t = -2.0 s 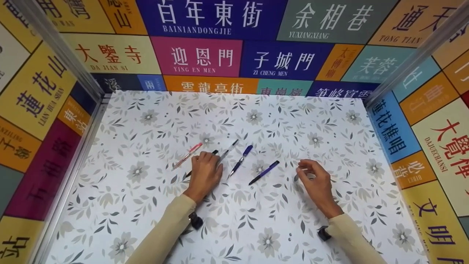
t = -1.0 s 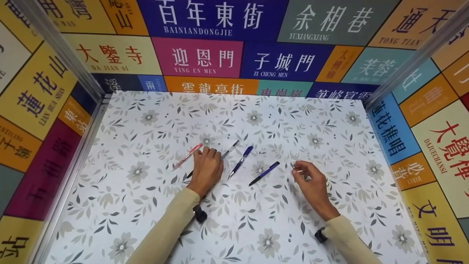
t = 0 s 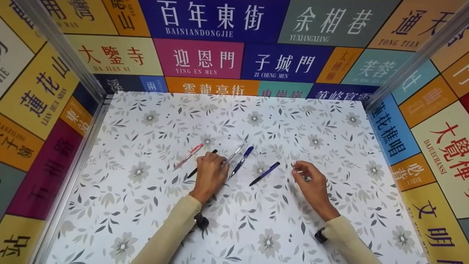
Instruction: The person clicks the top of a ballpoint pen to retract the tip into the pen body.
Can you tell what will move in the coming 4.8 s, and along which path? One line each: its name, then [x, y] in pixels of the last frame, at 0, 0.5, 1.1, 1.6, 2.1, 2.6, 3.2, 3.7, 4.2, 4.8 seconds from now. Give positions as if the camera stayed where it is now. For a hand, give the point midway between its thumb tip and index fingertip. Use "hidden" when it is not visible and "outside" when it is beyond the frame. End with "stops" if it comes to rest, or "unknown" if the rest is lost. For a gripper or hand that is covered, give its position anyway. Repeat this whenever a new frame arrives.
clear gray pen: [234, 156] [241, 159] [253, 162] [260, 163] [263, 162] [267, 164] [266, 164] [266, 167] stops
left hand: [232, 159] [238, 164] [248, 167] [255, 171] [258, 171] [262, 173] [263, 175] [263, 177] stops
right hand: [298, 165] [293, 165] [286, 165] [282, 163] [279, 160] [280, 156] [280, 154] [276, 157] stops

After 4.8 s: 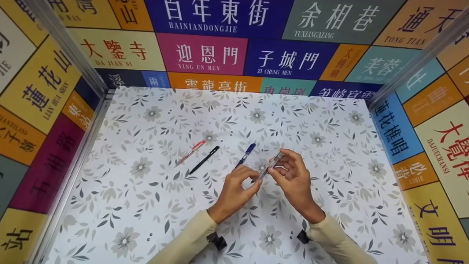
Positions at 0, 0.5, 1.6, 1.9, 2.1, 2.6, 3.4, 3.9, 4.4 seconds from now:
clear gray pen: [269, 166] [269, 164] [255, 162] [251, 161] [246, 161] [239, 162] [229, 162] [224, 162] [231, 156]
left hand: [266, 176] [266, 175] [253, 171] [248, 171] [244, 170] [236, 169] [226, 167] [223, 166] [223, 164]
right hand: [279, 157] [280, 155] [285, 156] [286, 159] [288, 161] [294, 162] [298, 166] stops

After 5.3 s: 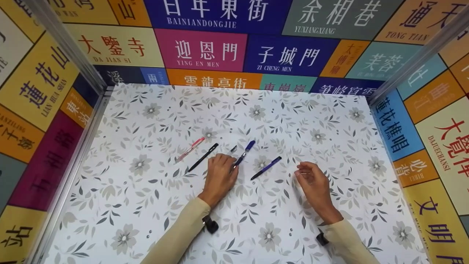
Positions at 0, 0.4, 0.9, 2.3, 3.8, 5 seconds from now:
blue and white patterned pen: [243, 156] [243, 156] [243, 156] [247, 158] [264, 162] [270, 163]
left hand: [242, 160] [243, 160] [244, 159] [246, 161] [260, 168] [266, 168]
right hand: [302, 166] [305, 166] [310, 164] [307, 164] [291, 162] [290, 154]

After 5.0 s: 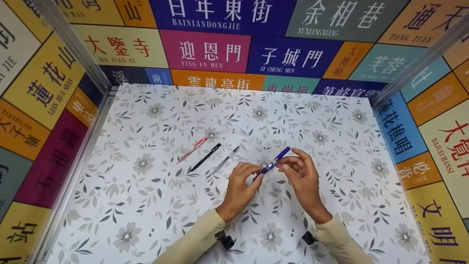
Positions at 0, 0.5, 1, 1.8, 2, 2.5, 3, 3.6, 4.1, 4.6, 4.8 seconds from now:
blue and white patterned pen: [273, 164] [274, 162] [275, 164] [273, 165] [273, 166] [272, 167] [272, 165] [264, 164] [254, 163] [249, 163] [248, 163]
left hand: [269, 168] [269, 168] [272, 170] [274, 173] [273, 173] [273, 173] [272, 173] [263, 172] [254, 170] [249, 168] [248, 168]
right hand: [292, 155] [292, 153] [291, 151] [289, 154] [289, 154] [288, 154] [289, 152] [294, 151] [298, 152] [301, 154] [302, 154]

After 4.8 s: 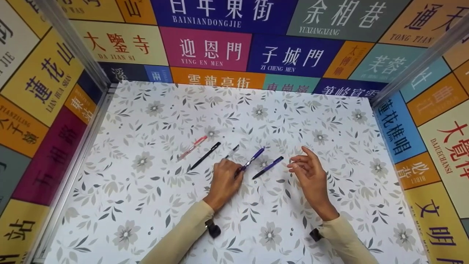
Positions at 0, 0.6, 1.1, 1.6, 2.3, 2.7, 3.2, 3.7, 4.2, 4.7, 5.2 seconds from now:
left hand: [248, 167] [242, 165] [252, 165] [261, 167] [267, 165] [268, 166] [269, 166] [268, 168] [274, 169] [276, 171] [276, 173]
right hand: [302, 153] [303, 154] [305, 154] [307, 157] [313, 159] [314, 160] [313, 160] [313, 160] [310, 160] [306, 160] [299, 158]

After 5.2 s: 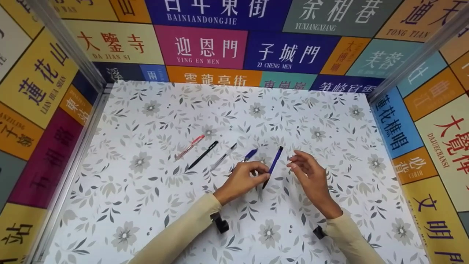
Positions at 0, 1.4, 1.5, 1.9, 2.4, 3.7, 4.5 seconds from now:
blue pen with black ends: [273, 167] [272, 170] [272, 170] [271, 170] [271, 171] [264, 163] [236, 154]
left hand: [275, 171] [276, 175] [276, 175] [275, 175] [275, 176] [266, 166] [239, 154]
right hand: [297, 155] [280, 155] [280, 154] [278, 155] [277, 156] [290, 153] [297, 156]

